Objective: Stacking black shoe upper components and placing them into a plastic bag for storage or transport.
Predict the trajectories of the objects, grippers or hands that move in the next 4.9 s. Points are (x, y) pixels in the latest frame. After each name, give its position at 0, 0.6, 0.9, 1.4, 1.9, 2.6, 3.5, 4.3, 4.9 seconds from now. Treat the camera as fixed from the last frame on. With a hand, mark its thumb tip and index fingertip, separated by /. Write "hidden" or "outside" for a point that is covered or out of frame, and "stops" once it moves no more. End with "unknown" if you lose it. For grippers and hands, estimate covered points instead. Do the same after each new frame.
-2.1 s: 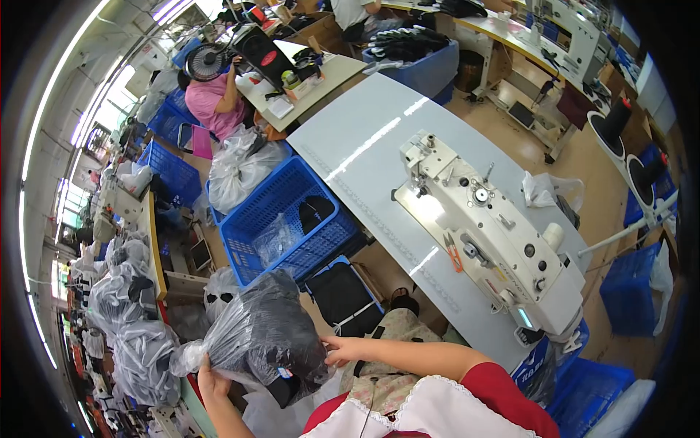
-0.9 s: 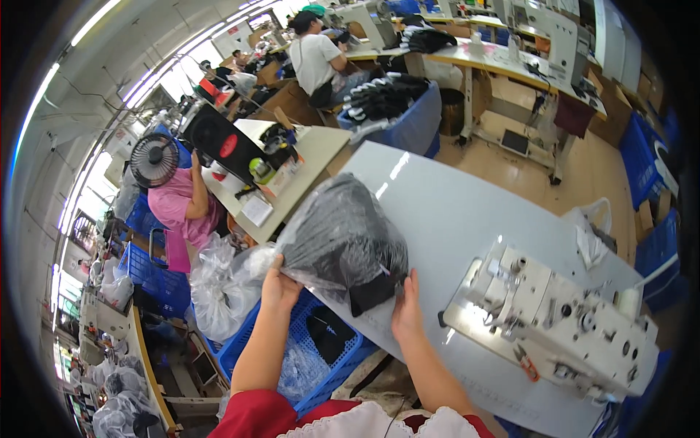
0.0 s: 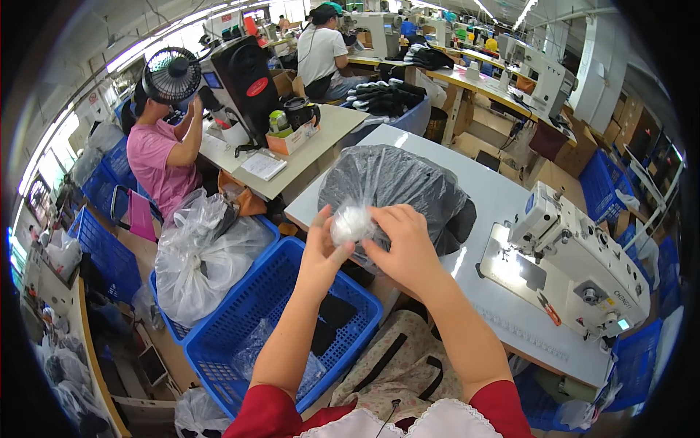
left hand: (345, 237)/(326, 210) (353, 271)/(351, 270) (352, 274)/(351, 276) (364, 256)/(349, 240) (342, 234)/(347, 227) (361, 223)/(352, 210) (350, 229)/(342, 226) (347, 231)/(349, 223) (360, 239)/(357, 233)
right hand: (374, 242)/(372, 216) (384, 243)/(385, 220) (380, 237)/(383, 232) (376, 236)/(378, 235) (377, 228)/(378, 212) (370, 209)/(369, 206) (373, 233)/(367, 223) (380, 233)/(376, 226) (373, 244)/(375, 239)

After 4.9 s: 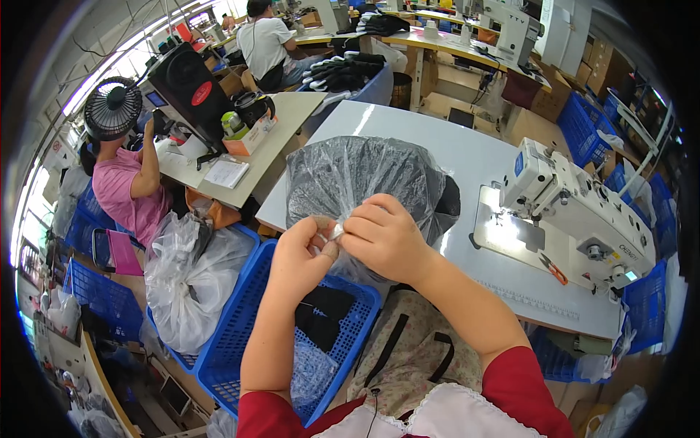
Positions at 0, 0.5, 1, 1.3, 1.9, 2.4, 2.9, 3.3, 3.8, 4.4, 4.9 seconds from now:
clear plastic bag of black shoe uppers: (366, 188) (365, 186) (361, 187) (369, 186) (372, 192) (380, 199) (381, 195) (369, 190) (361, 195) (353, 202) (319, 217)
left hand: (335, 239)/(331, 232) (321, 239)/(324, 235) (335, 231)/(319, 228) (339, 245)/(327, 243) (334, 252)/(330, 252) (313, 267)/(317, 276) (319, 267)/(321, 255) (345, 257)/(335, 255) (340, 262)/(338, 257) (345, 259)/(336, 249) (372, 238)/(362, 232)
right hand: (350, 244)/(351, 238) (351, 240)/(355, 242) (354, 240)/(350, 232) (351, 239)/(351, 227) (353, 261)/(345, 249) (326, 280)/(329, 275) (350, 260)/(346, 247) (362, 256)/(357, 247) (365, 252)/(367, 250) (414, 198)/(412, 186) (404, 223)/(384, 221)

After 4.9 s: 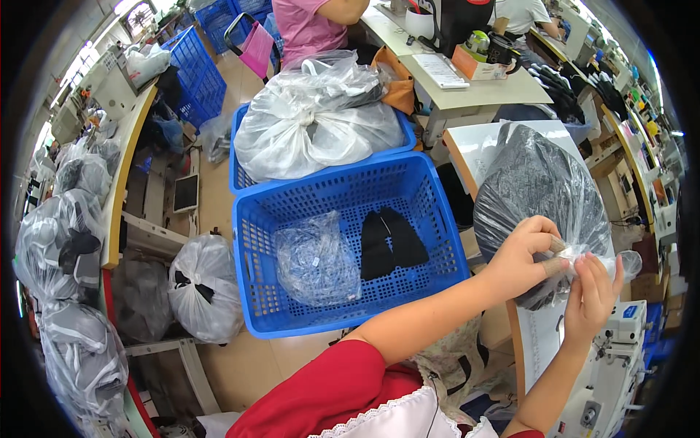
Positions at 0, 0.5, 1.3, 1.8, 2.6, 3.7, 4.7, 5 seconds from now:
clear plastic bag of black shoe uppers: (539, 203) (560, 208) (574, 225) (591, 249) (552, 240) (497, 224) (501, 228) (493, 225)
left hand: (563, 264)/(560, 251) (537, 246)/(541, 238) (533, 261)/(540, 257) (548, 228)/(567, 217) (431, 266)/(440, 236) (387, 259)/(413, 256) (436, 227)/(458, 232) (426, 220)/(451, 220)
right hand: (581, 276)/(580, 262) (586, 259)/(590, 250) (612, 245)/(606, 242) (592, 313)/(605, 309) (532, 308)/(536, 303) (587, 277)/(587, 276) (584, 239)/(564, 233) (568, 232)/(552, 231)

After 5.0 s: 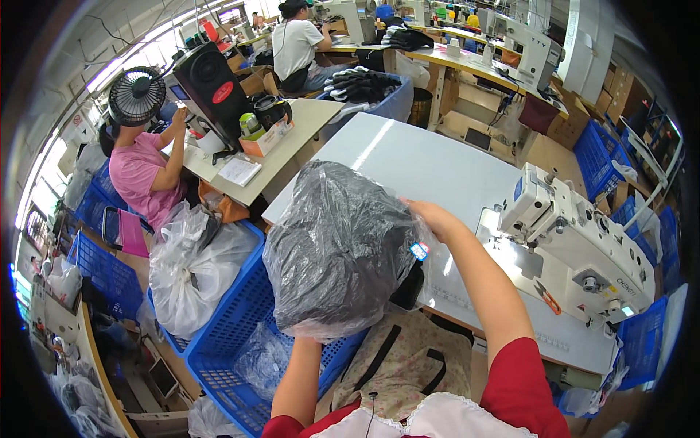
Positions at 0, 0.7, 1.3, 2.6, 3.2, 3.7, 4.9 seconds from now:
clear plastic bag of black shoe uppers: (341, 250) (325, 255) (314, 258) (302, 265) (295, 241) (340, 177) (362, 183)
right hand: (403, 196)/(400, 204) (379, 200)/(374, 204) (345, 211)/(337, 208) (345, 198)/(333, 198) (347, 176)/(335, 177) (377, 142)/(379, 145) (404, 236)/(406, 244)

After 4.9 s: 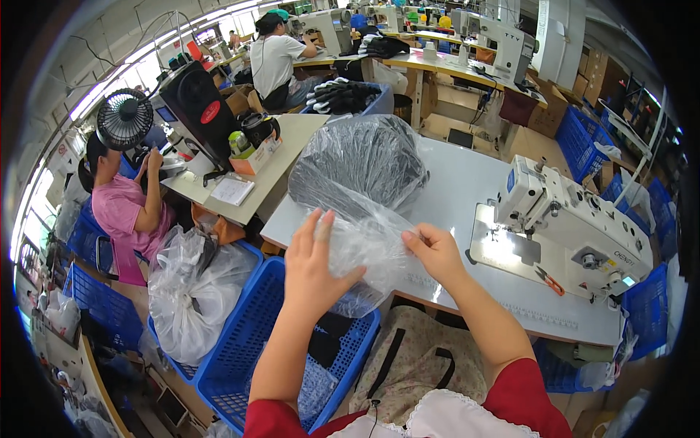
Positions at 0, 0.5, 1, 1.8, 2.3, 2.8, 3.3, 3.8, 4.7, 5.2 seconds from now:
clear plastic bag of black shoe uppers: (359, 192) (349, 195) (354, 196) (355, 189) (354, 193) (346, 190) (344, 183) (332, 189) (357, 196) (337, 190)
stack of black shoe uppers: hidden hidden hidden hidden hidden hidden (348, 200) (334, 204) (332, 209) (343, 218)
left hand: (346, 248)/(335, 227) (274, 219)/(269, 220) (294, 276)/(275, 283) (290, 215)/(299, 210) (260, 193)/(264, 185) (345, 235)/(353, 219) (309, 174)/(308, 142) (293, 161)/(284, 138) (311, 159)/(305, 131) (323, 195)/(336, 163)
right hand: (404, 239)/(407, 247) (384, 251)/(384, 229) (350, 258)/(334, 223) (342, 248)/(340, 233) (390, 227)/(382, 174) (354, 186)/(345, 174) (379, 198)/(379, 191) (329, 159)/(335, 148) (330, 237)/(341, 219) (351, 196)/(323, 160)

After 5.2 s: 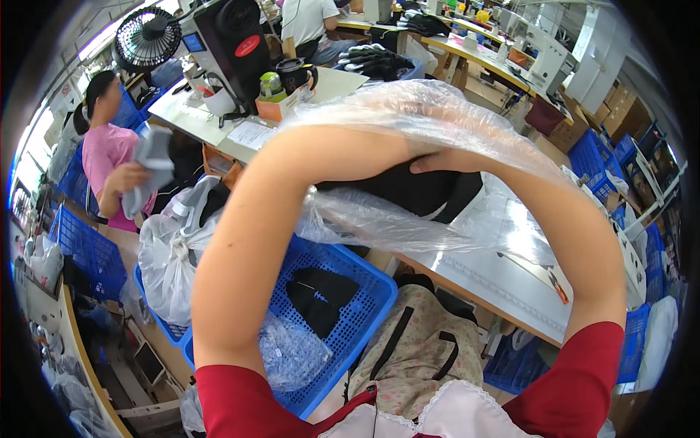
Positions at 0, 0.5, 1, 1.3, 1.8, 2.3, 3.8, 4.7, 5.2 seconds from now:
clear plastic bag of black shoe uppers: (399, 153) (404, 162) (402, 139) stops
stack of black shoe uppers: (410, 184) (427, 190) (456, 131) (459, 138) (445, 203) (439, 210) (444, 223) (450, 225) (449, 227)
left hand: (432, 155)/(443, 124) (385, 23)/(451, 96) (344, 115)/(384, 131) (347, 131)/(376, 128) (420, 235)/(407, 168) (408, 228)/(396, 194) (407, 249)/(395, 212) (409, 251)/(397, 219) (409, 255)/(396, 217)
right hand: (423, 163)/(401, 117) (455, 210)/(444, 166) (523, 131)/(521, 104) (519, 134)/(514, 108) (468, 191)/(476, 154) (472, 216)/(494, 192) (464, 267)/(474, 245) (471, 263)/(492, 235) (472, 268)/(494, 235)

